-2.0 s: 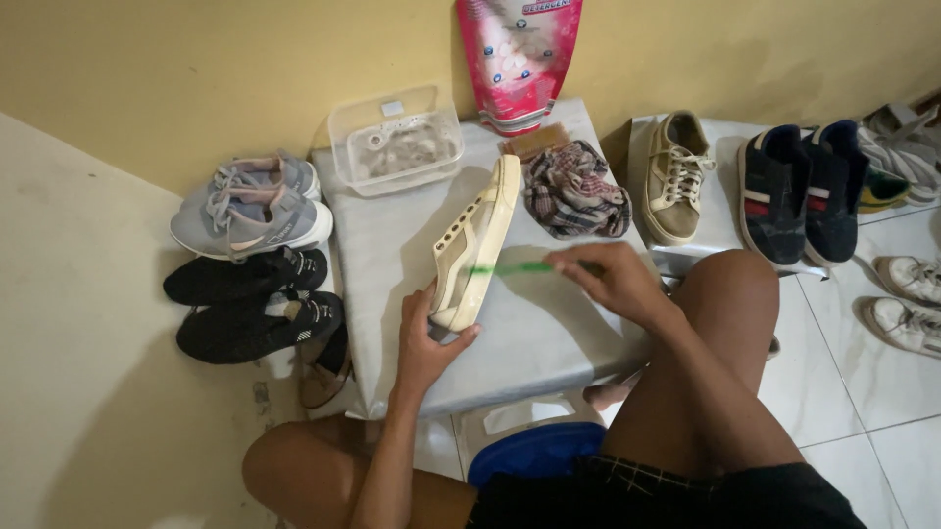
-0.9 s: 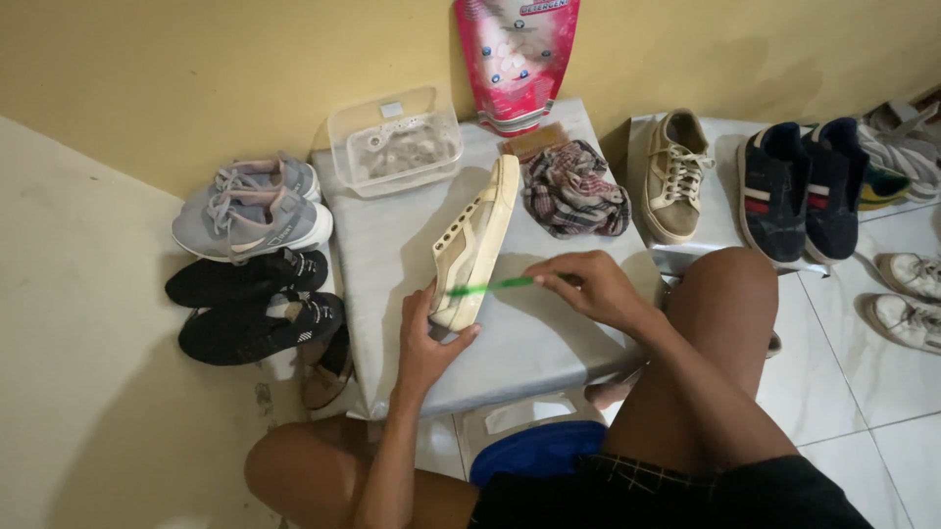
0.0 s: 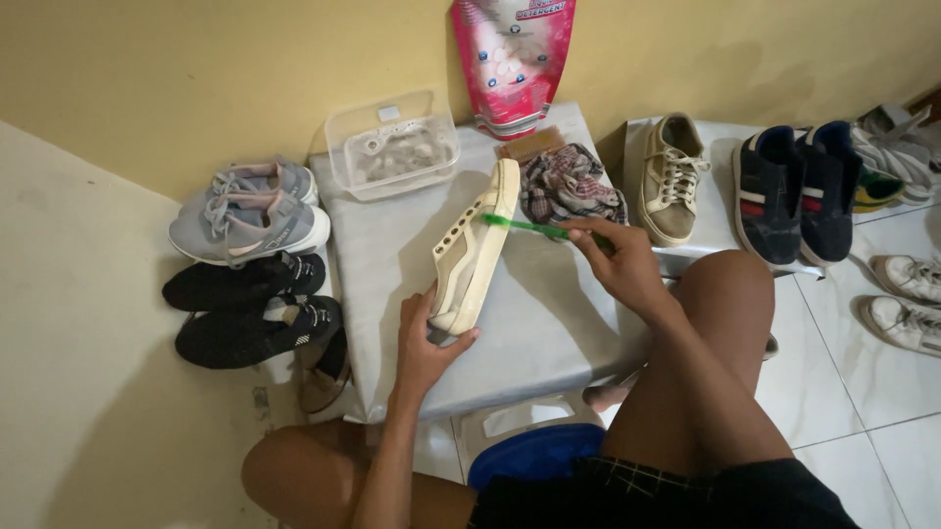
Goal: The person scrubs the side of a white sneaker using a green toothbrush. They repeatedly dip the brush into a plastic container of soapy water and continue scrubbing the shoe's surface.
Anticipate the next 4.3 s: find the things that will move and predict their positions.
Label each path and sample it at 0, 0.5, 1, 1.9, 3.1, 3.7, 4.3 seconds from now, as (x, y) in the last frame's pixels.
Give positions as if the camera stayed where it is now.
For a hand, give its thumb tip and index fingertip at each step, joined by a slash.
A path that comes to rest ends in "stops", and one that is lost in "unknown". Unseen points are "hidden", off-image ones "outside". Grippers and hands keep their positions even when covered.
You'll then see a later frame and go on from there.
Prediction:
green toothbrush: (540, 229) (529, 237) (537, 225) (521, 250) (533, 228) (530, 255) (520, 254)
right hand: (570, 233)/(557, 227) (556, 240)/(546, 232) (562, 235)/(552, 225) (550, 254)/(537, 243) (562, 231)/(548, 223) (559, 252)/(548, 245) (551, 259)/(537, 253)

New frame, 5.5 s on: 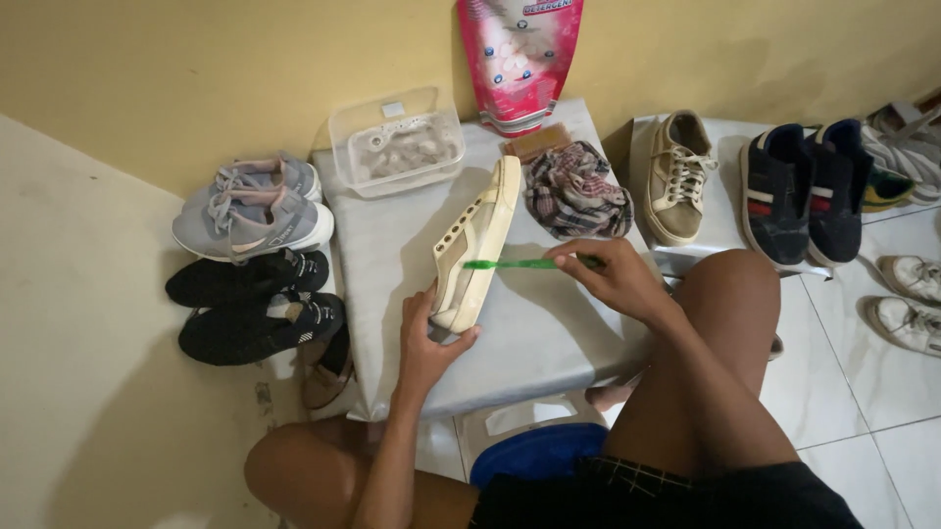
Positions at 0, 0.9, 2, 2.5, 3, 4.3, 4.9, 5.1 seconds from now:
green toothbrush: (525, 264) (518, 263) (513, 265) (515, 269) (508, 277) (493, 289) (494, 300) (491, 306)
left hand: (480, 330)/(440, 281) (478, 326)/(432, 280) (486, 334)/(446, 285) (487, 334)/(446, 284) (486, 335)/(444, 284) (487, 334)/(420, 286) (486, 333)/(411, 285) (487, 333)/(410, 284)
right hand: (554, 258)/(542, 254) (548, 268)/(538, 260) (543, 265)/(530, 259) (541, 270)/(531, 263) (534, 275)/(523, 271) (520, 292)/(511, 283) (514, 304)/(505, 297) (512, 304)/(502, 298)

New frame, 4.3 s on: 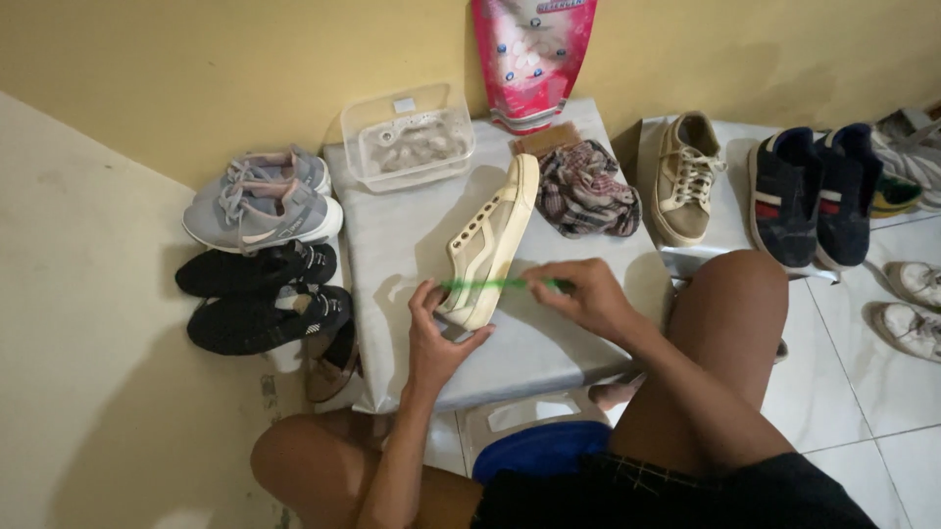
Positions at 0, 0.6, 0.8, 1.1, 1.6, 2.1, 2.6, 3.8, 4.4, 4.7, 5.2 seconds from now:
green toothbrush: (503, 284) (503, 294) (501, 300) (501, 300) (516, 263) (532, 246) (515, 168) (479, 118) (532, 252) (527, 295) (540, 276)
left hand: (494, 329)/(429, 279) (494, 328)/(421, 278) (495, 328)/(420, 277) (496, 328)/(418, 276) (492, 327)/(416, 276) (494, 330)/(420, 277) (491, 329)/(452, 289) stops
right hand: (530, 287)/(521, 278) (523, 299)/(515, 292) (522, 299)/(511, 293) (520, 296)/(510, 288) (541, 271)/(537, 260) (557, 250)/(548, 242) (547, 179)/(551, 171) (502, 115)/(506, 128) (562, 251)/(554, 239) (556, 294)/(546, 286) (567, 281)/(558, 272)

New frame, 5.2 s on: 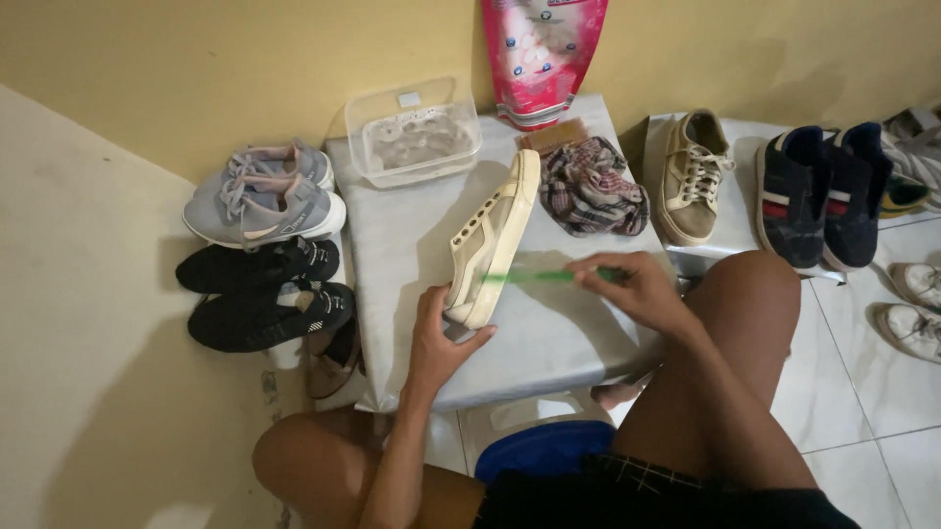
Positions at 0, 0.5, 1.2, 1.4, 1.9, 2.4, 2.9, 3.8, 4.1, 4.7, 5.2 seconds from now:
green toothbrush: (547, 276) (557, 254) (558, 249) (553, 250) (546, 255) (570, 249) (555, 270) (523, 308) (515, 305) (510, 310) (520, 292)
left hand: (496, 331)/(457, 291) (495, 328)/(456, 288) (498, 331)/(465, 283) (500, 331)/(465, 284) (498, 331)/(465, 283) (498, 332)/(462, 283) (498, 330)/(460, 282) (498, 329)/(435, 273) (496, 330)/(428, 276) stops
right hand: (575, 282)/(565, 271) (584, 260)/(576, 252) (588, 247)/(565, 233) (587, 253)/(559, 236) (577, 259)/(554, 252) (595, 249)/(580, 239) (583, 269)/(565, 261) (553, 307)/(535, 302) (545, 302)/(527, 295) (540, 310)/(523, 303) (549, 293)/(533, 287)

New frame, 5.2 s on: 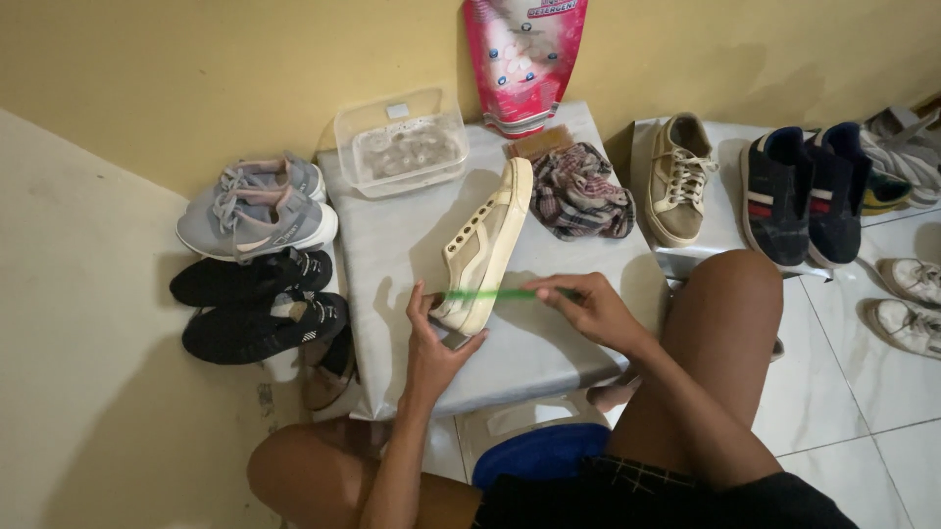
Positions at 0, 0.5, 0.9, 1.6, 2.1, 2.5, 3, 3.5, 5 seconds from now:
green toothbrush: (509, 294) (512, 282) (512, 285) (512, 274) (512, 281) (511, 273) (516, 269) (523, 251) (521, 265)
right hand: (537, 294)/(521, 289) (541, 284)/(522, 276) (541, 292)/(524, 287) (544, 279)/(526, 270) (538, 282)/(521, 275) (536, 276)/(518, 268) (543, 271)/(527, 262) (554, 260)/(536, 251) (552, 271)/(537, 262)

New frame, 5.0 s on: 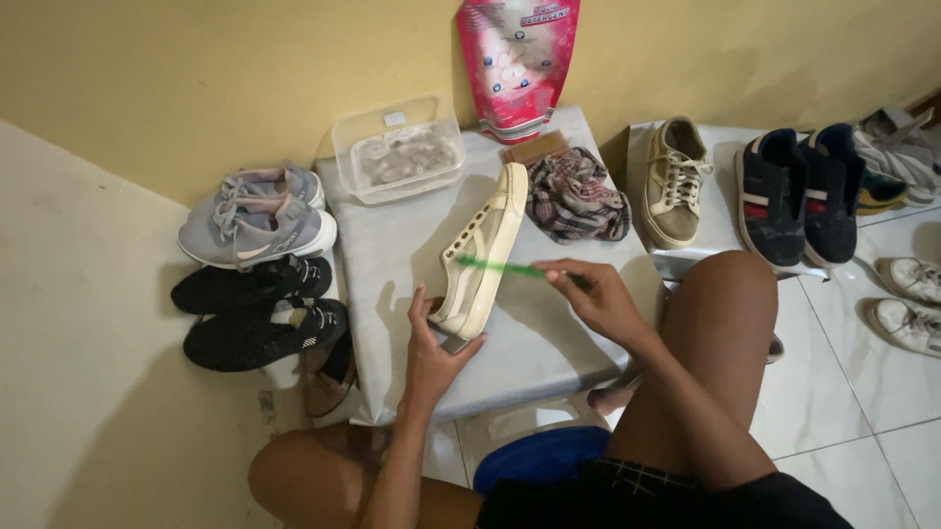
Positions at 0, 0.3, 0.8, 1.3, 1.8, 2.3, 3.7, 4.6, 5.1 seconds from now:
left hand: (485, 338)/(415, 285) (486, 338)/(415, 284) (485, 339)/(416, 285) (486, 338)/(415, 284) (486, 339)/(416, 284) (486, 338)/(417, 285) (486, 337)/(425, 288) (487, 339)/(448, 287) (487, 339)/(446, 287)
right hand: (547, 275)/(532, 266) (546, 276)/(530, 266) (541, 277)/(523, 271) (548, 271)/(528, 262) (534, 280)/(515, 273) (528, 277)/(507, 271) (551, 270)/(534, 262) (544, 275)/(528, 270) (548, 267)/(533, 258)

